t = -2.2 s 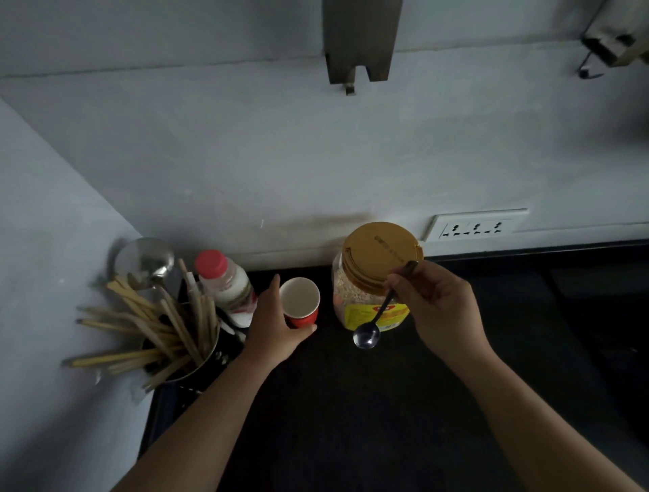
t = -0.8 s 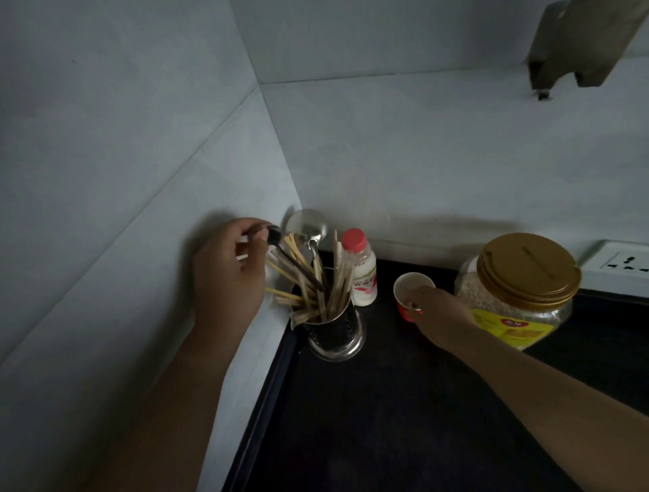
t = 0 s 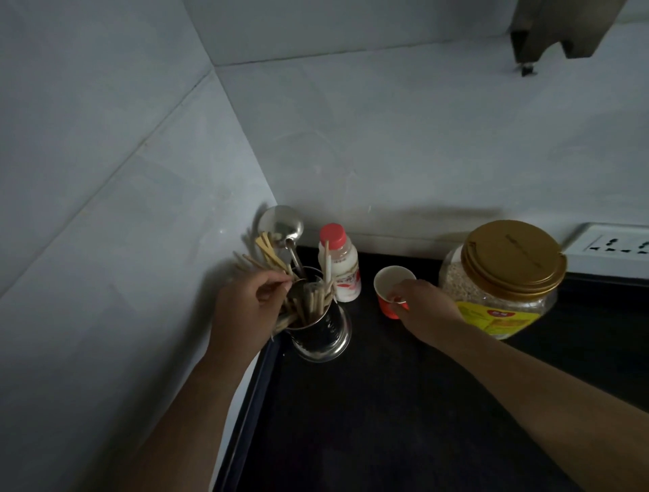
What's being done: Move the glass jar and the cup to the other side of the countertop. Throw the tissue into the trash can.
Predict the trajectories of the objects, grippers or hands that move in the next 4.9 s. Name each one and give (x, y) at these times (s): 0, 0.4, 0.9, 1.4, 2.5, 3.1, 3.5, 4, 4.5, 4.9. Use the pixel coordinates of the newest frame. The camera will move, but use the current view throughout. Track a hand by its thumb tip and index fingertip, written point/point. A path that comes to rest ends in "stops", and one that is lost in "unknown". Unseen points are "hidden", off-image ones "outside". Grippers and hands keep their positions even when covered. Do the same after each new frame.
metal spoon: (298, 294) (303, 300) (359, 388) hidden hidden hidden hidden hidden hidden hidden
red paper cup: (393, 290) (395, 296) (405, 303) (405, 303) hidden hidden hidden hidden hidden hidden
left hand: (288, 285)/(293, 277) (292, 299)/(293, 276) outside outside unknown
right hand: (392, 299)/(390, 290) (394, 306)/(396, 287) outside outside unknown

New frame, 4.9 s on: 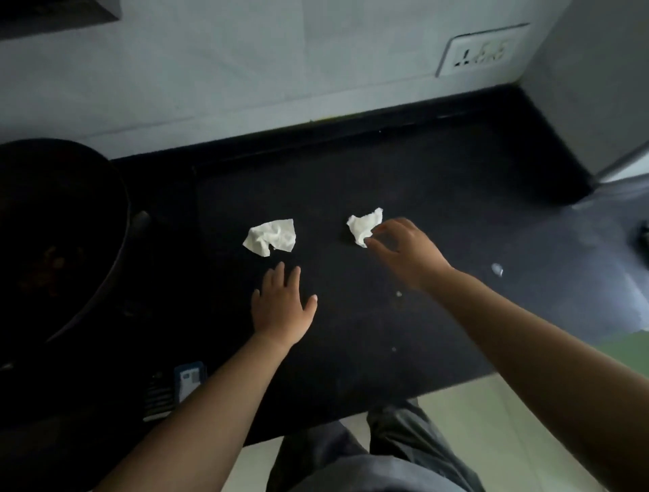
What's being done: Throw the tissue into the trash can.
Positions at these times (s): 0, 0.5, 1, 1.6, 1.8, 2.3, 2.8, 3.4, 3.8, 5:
small crumpled white tissue: (363, 225) (356, 236) (301, 219) hidden hidden hidden (474, 392) outside hidden hidden
large crumpled white tissue: (271, 236) (271, 236) (271, 236) (290, 256) (287, 255) (331, 277) (482, 430) outside outside hidden
left hand: (315, 294)/(295, 264) (309, 296)/(292, 269) (269, 296)/(256, 275) (268, 298)/(256, 276) (267, 298)/(256, 276) (263, 296)/(261, 279) (402, 349)/(422, 342) outside outside unknown
right hand: (367, 237)/(371, 231) (352, 248)/(348, 226) (292, 227)/(289, 210) (290, 263)/(287, 236) (286, 266)/(271, 231) (323, 275)/(329, 249) (466, 406)/(478, 385) outside outside unknown

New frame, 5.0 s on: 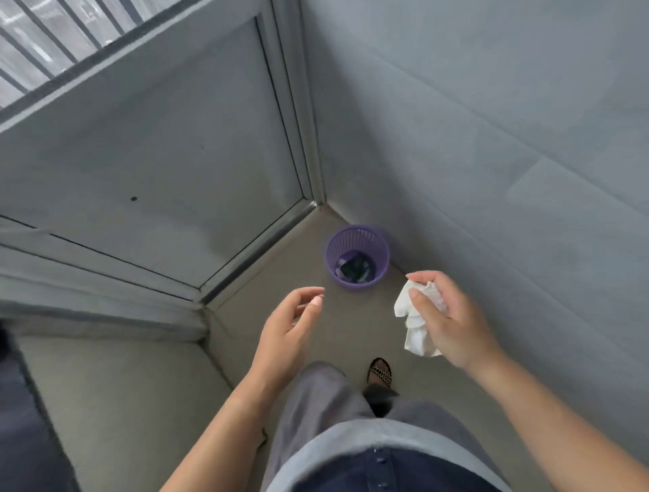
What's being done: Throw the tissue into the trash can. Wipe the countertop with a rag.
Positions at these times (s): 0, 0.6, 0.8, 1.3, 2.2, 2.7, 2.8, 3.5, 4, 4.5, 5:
large crumpled white tissue: (421, 319) (370, 221) (366, 232) (355, 258) (350, 253) (350, 253) (350, 253) hidden hidden hidden hidden
left hand: (319, 300)/(330, 293) (323, 216)/(324, 220) (319, 236)/(320, 236) (329, 249)/(327, 239) (314, 231)/(313, 233) (289, 188)/(292, 183) (282, 181)/(286, 176) (314, 419)/(298, 401) outside unknown
right hand: (413, 292)/(405, 280) (364, 207)/(368, 203) (361, 223)/(366, 218) (350, 254)/(355, 250) (347, 227)/(350, 227) (341, 170)/(335, 168) (337, 166)/(329, 166) (329, 323)/(305, 323) outside unknown

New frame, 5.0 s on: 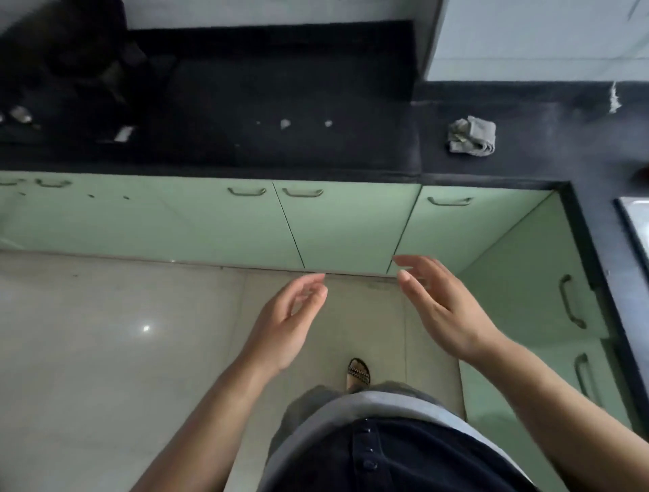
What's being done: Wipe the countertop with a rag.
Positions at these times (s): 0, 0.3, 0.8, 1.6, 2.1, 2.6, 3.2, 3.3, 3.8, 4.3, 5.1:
gray rag: (472, 136) (472, 136) (472, 136) (462, 143) (461, 143) (388, 128) (332, 110) (331, 110) (326, 113) (311, 108) (299, 128)
left hand: (322, 291)/(330, 278) (342, 178)/(346, 173) (399, 129)/(398, 132) (403, 143)/(398, 130) (403, 145)/(398, 126) (354, 131)/(348, 117) (256, 116)/(259, 106) (256, 115)/(259, 105) (248, 118)/(254, 108) (247, 127)/(249, 116) (215, 126)/(220, 119)
right hand: (403, 270)/(391, 257) (403, 164)/(399, 166) (447, 104)/(454, 110) (453, 137)/(461, 128) (449, 140)/(457, 137) (381, 111)/(388, 107) (322, 103)/(336, 97) (320, 104)/(334, 100) (317, 110)/(330, 103) (301, 110)/(312, 99) (286, 126)/(303, 119)

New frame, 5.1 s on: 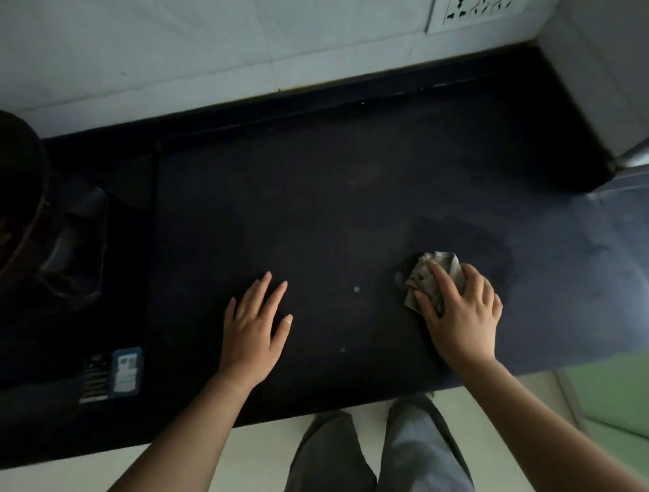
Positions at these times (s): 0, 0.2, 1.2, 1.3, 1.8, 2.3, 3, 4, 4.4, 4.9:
gray rag: (433, 281) (415, 263) (382, 326) (367, 320) (374, 245) (399, 243) (361, 259) (409, 313) (403, 314) (595, 328)
left hand: (289, 314)/(283, 284) (286, 317)/(283, 287) (283, 324)/(281, 296) (279, 330)/(277, 300) (278, 328)/(275, 298) (279, 328)/(276, 298) (279, 329)/(276, 299) (304, 332)/(301, 299) (310, 328)/(303, 291) (434, 314)/(428, 273)
right hand: (420, 291)/(435, 263) (399, 266)/(418, 244) (369, 332)/(387, 303) (349, 327)/(370, 296) (359, 246)/(378, 226) (387, 244)/(404, 223) (347, 262)/(364, 239) (396, 325)/(410, 297) (389, 323)/(405, 291) (572, 323)/(600, 301)

